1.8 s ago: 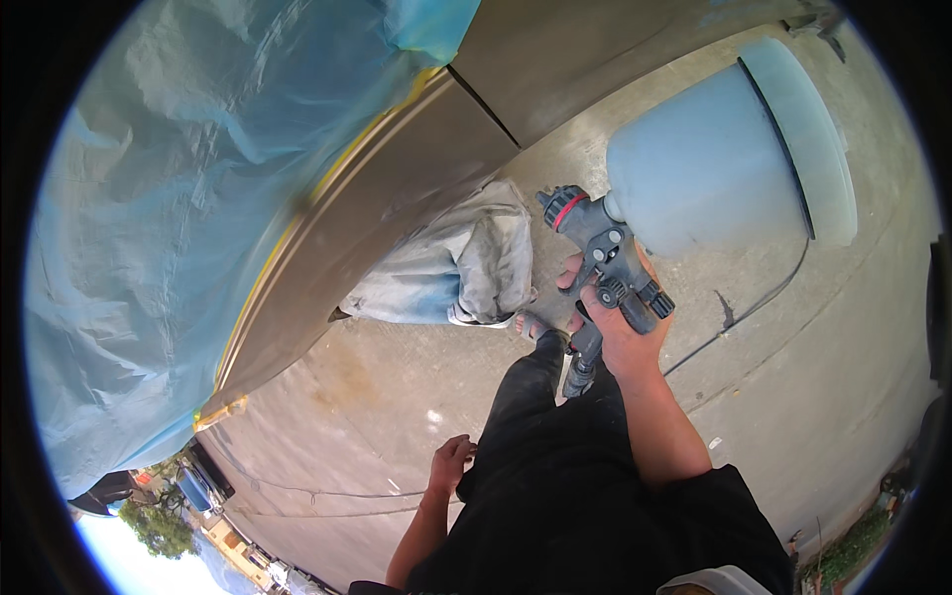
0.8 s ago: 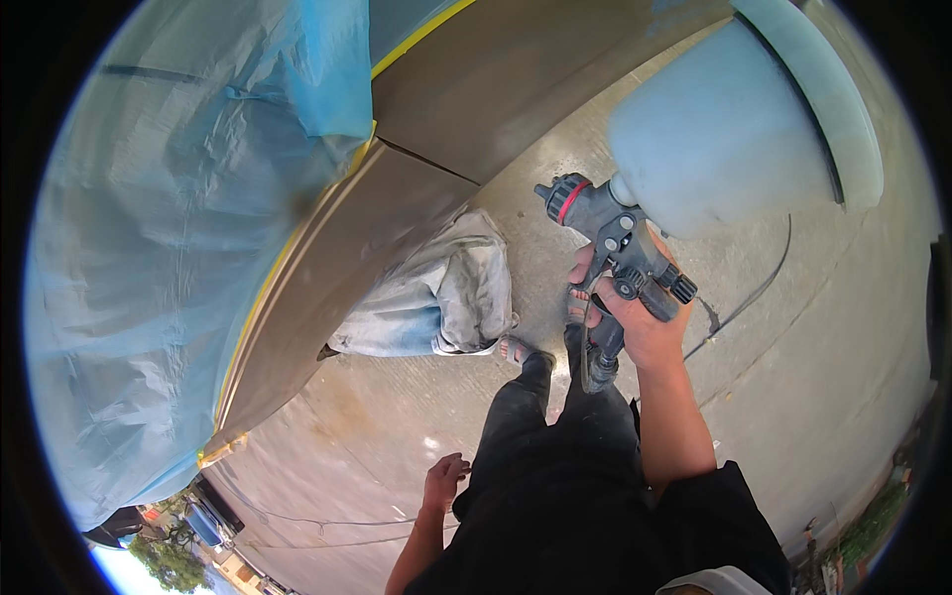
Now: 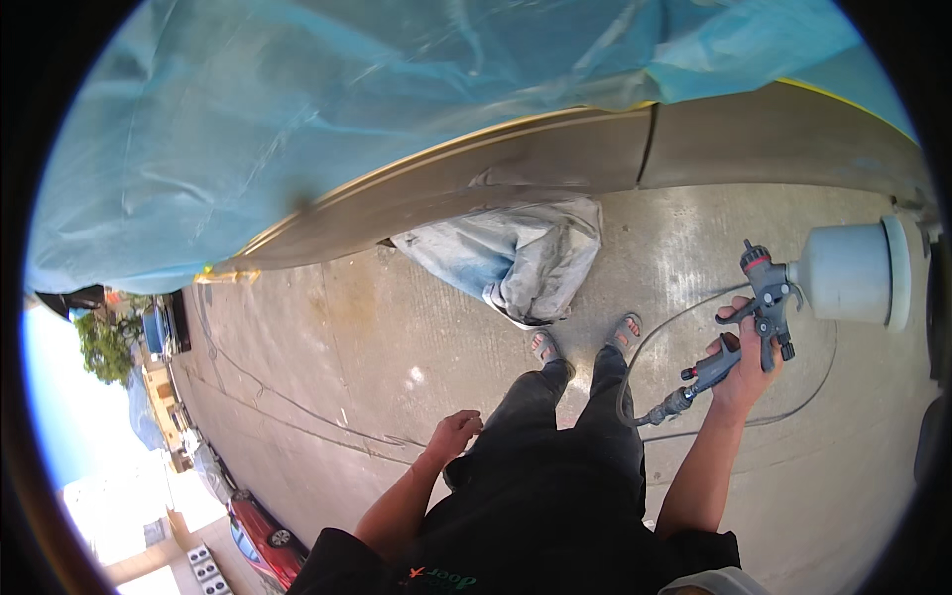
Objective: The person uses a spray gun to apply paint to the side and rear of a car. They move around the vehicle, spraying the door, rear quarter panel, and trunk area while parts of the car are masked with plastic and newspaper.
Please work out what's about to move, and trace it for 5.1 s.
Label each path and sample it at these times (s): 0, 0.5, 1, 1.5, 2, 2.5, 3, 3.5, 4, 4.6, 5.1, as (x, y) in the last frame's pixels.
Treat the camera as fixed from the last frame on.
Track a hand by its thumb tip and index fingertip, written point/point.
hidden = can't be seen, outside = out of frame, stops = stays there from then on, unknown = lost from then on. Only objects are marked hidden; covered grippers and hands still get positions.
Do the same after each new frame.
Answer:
paint spray gun with white cup: (784, 290) (542, 298) (352, 312) (353, 302) (336, 318) (343, 319) (310, 334) (339, 322) (347, 318) (264, 330) (225, 274)
black air hose: (643, 345) (615, 427) (385, 412) (354, 377) (332, 385) (350, 388) (305, 378) (331, 382) (339, 395) (240, 378) (230, 334)
left hand: (477, 421)/(478, 416) (444, 470)/(451, 467) (367, 460)/(375, 460) (331, 431)/(337, 432) (307, 394)/(313, 396) (309, 389)/(316, 389) (310, 386)/(317, 387) (313, 387)/(319, 389) (318, 398)/(325, 399) (305, 403)/(311, 404) (263, 363)/(269, 363)
right hand: (749, 316)/(747, 299) (529, 343)/(537, 318) (349, 334)/(354, 320) (343, 315)/(355, 301) (327, 329)/(334, 321) (334, 333)/(339, 325) (302, 338)/(305, 329) (329, 334)/(340, 324) (340, 336)/(347, 326) (267, 348)/(267, 338) (228, 295)/(229, 285)

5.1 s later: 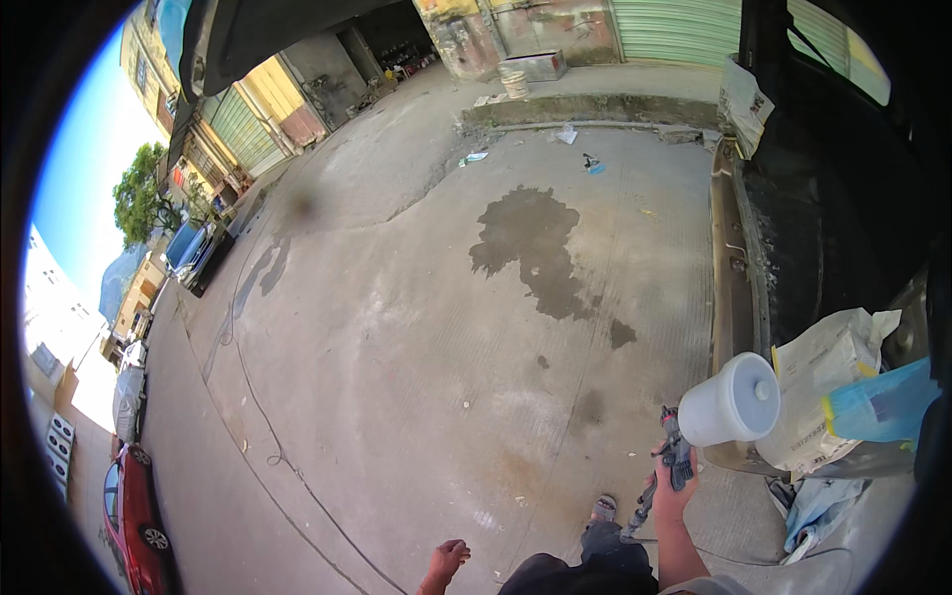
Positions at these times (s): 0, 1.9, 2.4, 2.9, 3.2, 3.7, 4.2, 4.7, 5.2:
paint spray gun with white cup: (692, 425) (728, 517) (736, 523) (707, 511) (711, 530) (680, 490) (676, 479) (681, 382) (678, 416)
black air hose: (736, 562) (608, 513) (637, 521) (604, 489) (646, 475) (586, 449) (607, 411) (608, 451) (603, 458)
left hand: (462, 545)/(465, 546) (460, 423)/(458, 420) (473, 429)/(472, 421) (493, 412)/(500, 404) (490, 392)/(497, 386) (484, 378)/(492, 372) (548, 319)/(558, 320) (585, 307)/(596, 307) (566, 303)/(581, 307)
right hand: (656, 465)/(669, 447) (712, 516)/(711, 513) (714, 525)/(716, 519) (685, 505)/(685, 503) (690, 512)/(698, 511) (667, 478)/(667, 477) (657, 460)/(670, 474) (665, 399)/(680, 390) (661, 424)/(673, 419)

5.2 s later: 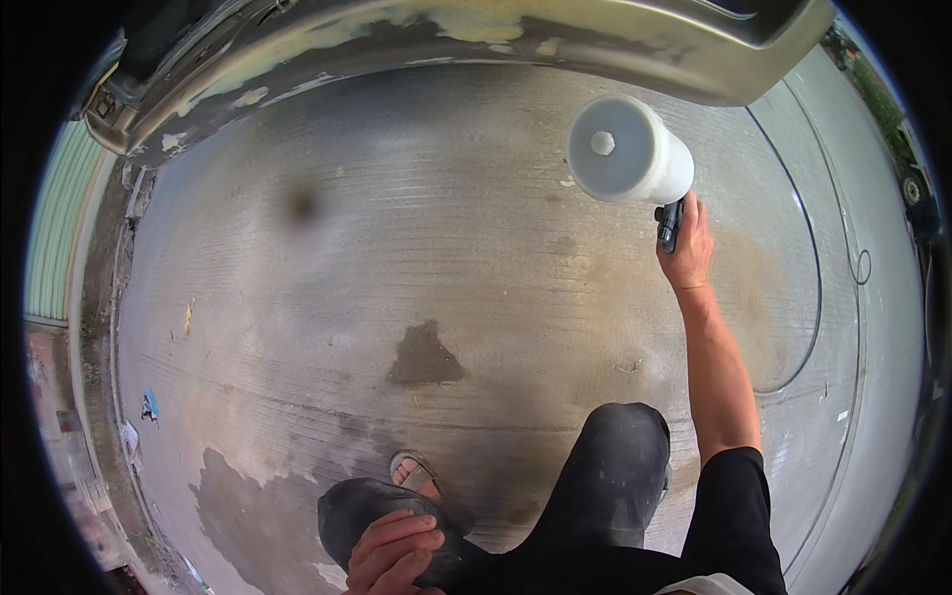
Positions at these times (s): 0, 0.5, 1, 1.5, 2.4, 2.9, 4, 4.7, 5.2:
paint spray gun with white cup: (654, 176) (320, 161) (212, 227) (410, 121) (192, 153) (796, 145) (804, 71) (153, 108) outside
black air hose: (815, 327) (684, 256) (549, 258) (711, 318) (579, 324) (656, 421) (686, 438) (257, 343) (547, 455)
left hand: outside/(428, 548) (320, 585)/(319, 551) (311, 583)/(301, 535) (322, 576)/(316, 531) (333, 574)/(330, 533) (365, 590)/(381, 530) (358, 578)/(368, 525) (320, 563)/(317, 510) (331, 568)/(350, 515)
right hand: (663, 218)/(679, 181) (363, 187)/(332, 152) (257, 229)/(221, 212) (451, 178)/(435, 125) (230, 193)/(223, 143) (746, 190)/(779, 164) (774, 126)/(781, 116) (117, 107)/(129, 103) outside

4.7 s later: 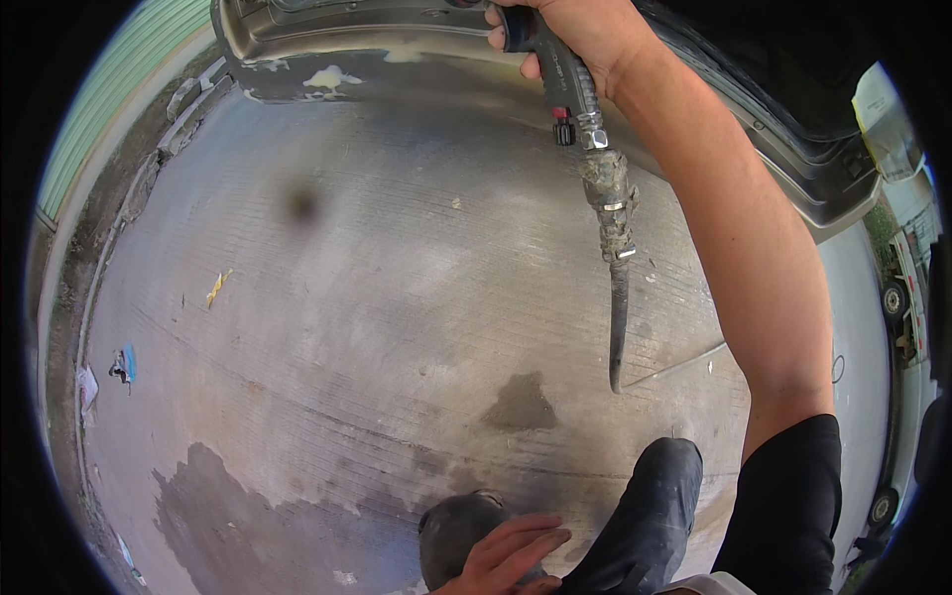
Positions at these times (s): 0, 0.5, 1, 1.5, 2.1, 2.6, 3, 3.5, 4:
paint spray gun with white cup: (553, 52) (823, 160) (891, 239) (904, 242) (931, 286) (900, 295) (756, 225) (688, 250) (298, 118)
black air hose: (617, 364) (720, 458) (762, 478) (800, 462) (821, 441) (801, 450) (815, 416) (708, 455) (598, 360)
left hand: (564, 588)/(560, 534) (599, 580)/(599, 528) (677, 524)/(665, 490) (667, 511)/(666, 483) (655, 491)/(658, 463) (668, 484)/(665, 461) (685, 412)/(684, 351) (685, 308)/(671, 308) (333, 148)/(333, 164)
right hand: outside/(510, 5) (822, 169)/(815, 175) (881, 243)/(880, 242) (891, 251)/(893, 248) (923, 286)/(920, 279) (888, 307)/(882, 304) (736, 283)/(757, 240) (704, 409)/(713, 374) (734, 449)/(731, 442)

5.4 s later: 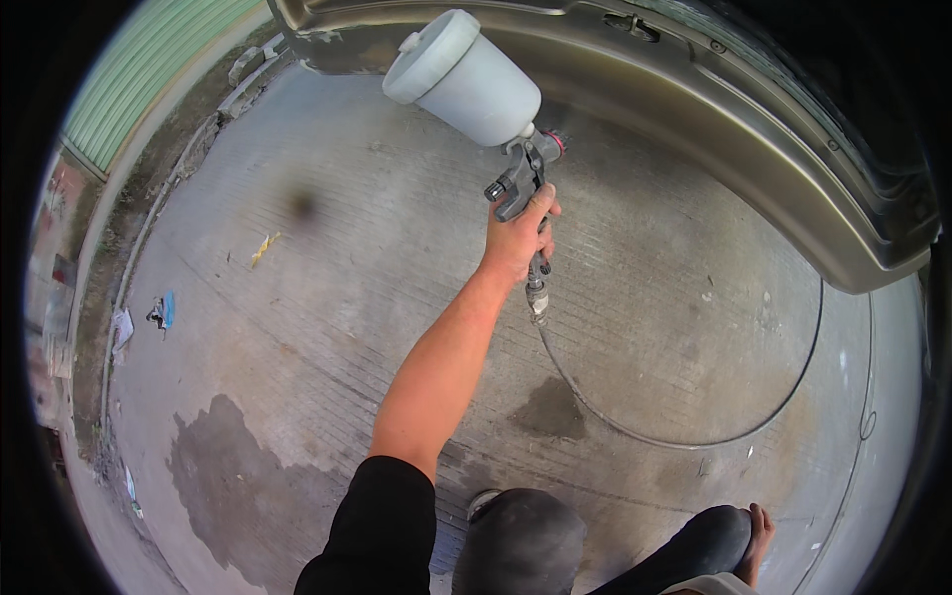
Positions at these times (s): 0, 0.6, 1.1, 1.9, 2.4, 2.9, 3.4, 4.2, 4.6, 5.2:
paint spray gun with white cup: (515, 146) (504, 162) (481, 160) (346, 119) (276, 94) (320, 88) (156, 309) hidden hidden (124, 109)
black air hose: (677, 443) (692, 428) (677, 404) (596, 313) (541, 272) (494, 200) (183, 460) hidden hidden (113, 85)
left hand: (552, 186)/(552, 206) (539, 193)/(547, 199) (521, 192)/(526, 199) (378, 149)/(383, 158) (309, 110)/(313, 121) (345, 113)/(355, 113) (161, 307)/(180, 295) unknown
right hand: (757, 507)/(748, 506) (759, 512)/(750, 511) (752, 511)/(745, 509) (749, 478)/(755, 450) (678, 413)/(673, 375) (629, 363)/(628, 349) (615, 430)/(639, 428) (129, 367)/(143, 358) unknown

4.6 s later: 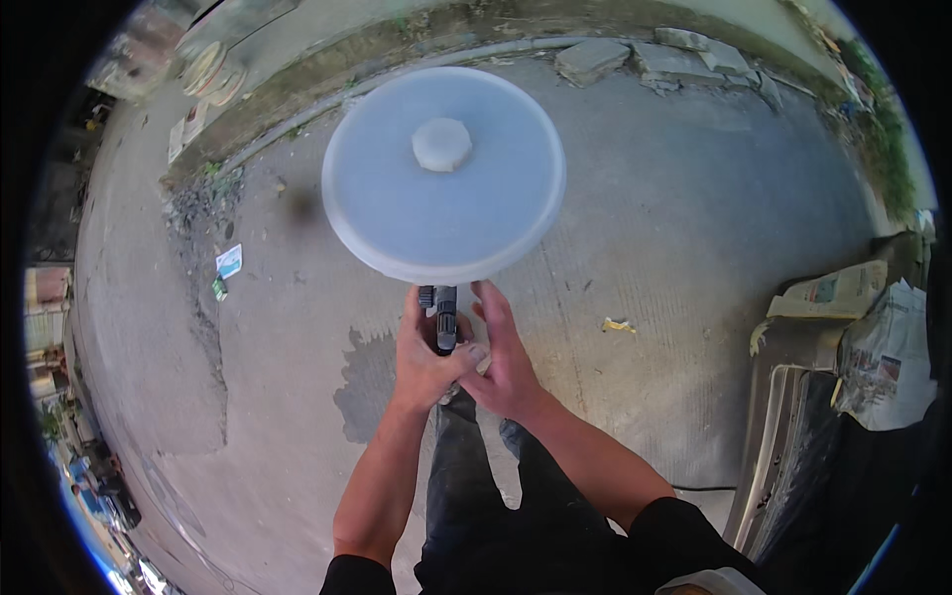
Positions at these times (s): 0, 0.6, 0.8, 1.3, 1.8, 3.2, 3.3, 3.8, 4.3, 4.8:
paint spray gun with white cup: (443, 253) (746, 276) (752, 357) (722, 391) (710, 340) (733, 345) (737, 340) (742, 334) (791, 320) (778, 279)
black air hose: (699, 488) (777, 364) (697, 248) (678, 256) (657, 285) (685, 262) (689, 262) (695, 257) (728, 249) (711, 228)
left hand: (481, 349)/(445, 283) (671, 250)/(672, 225) (623, 195)/(625, 192) (675, 126)/(679, 133) (695, 177)/(699, 182) (701, 193)/(700, 198) (700, 194)/(700, 198) (700, 193)/(700, 200) (692, 192)/(695, 198) (693, 188)/(697, 196)
right hand: (457, 362)/(487, 287) (723, 265)/(732, 262) (742, 333)/(741, 333) (714, 366)/(719, 389) (693, 339)/(714, 346) (726, 323)/(730, 345) (728, 321)/(734, 342) (731, 310)/(737, 334) (775, 308)/(790, 325) (748, 283)/(769, 287)

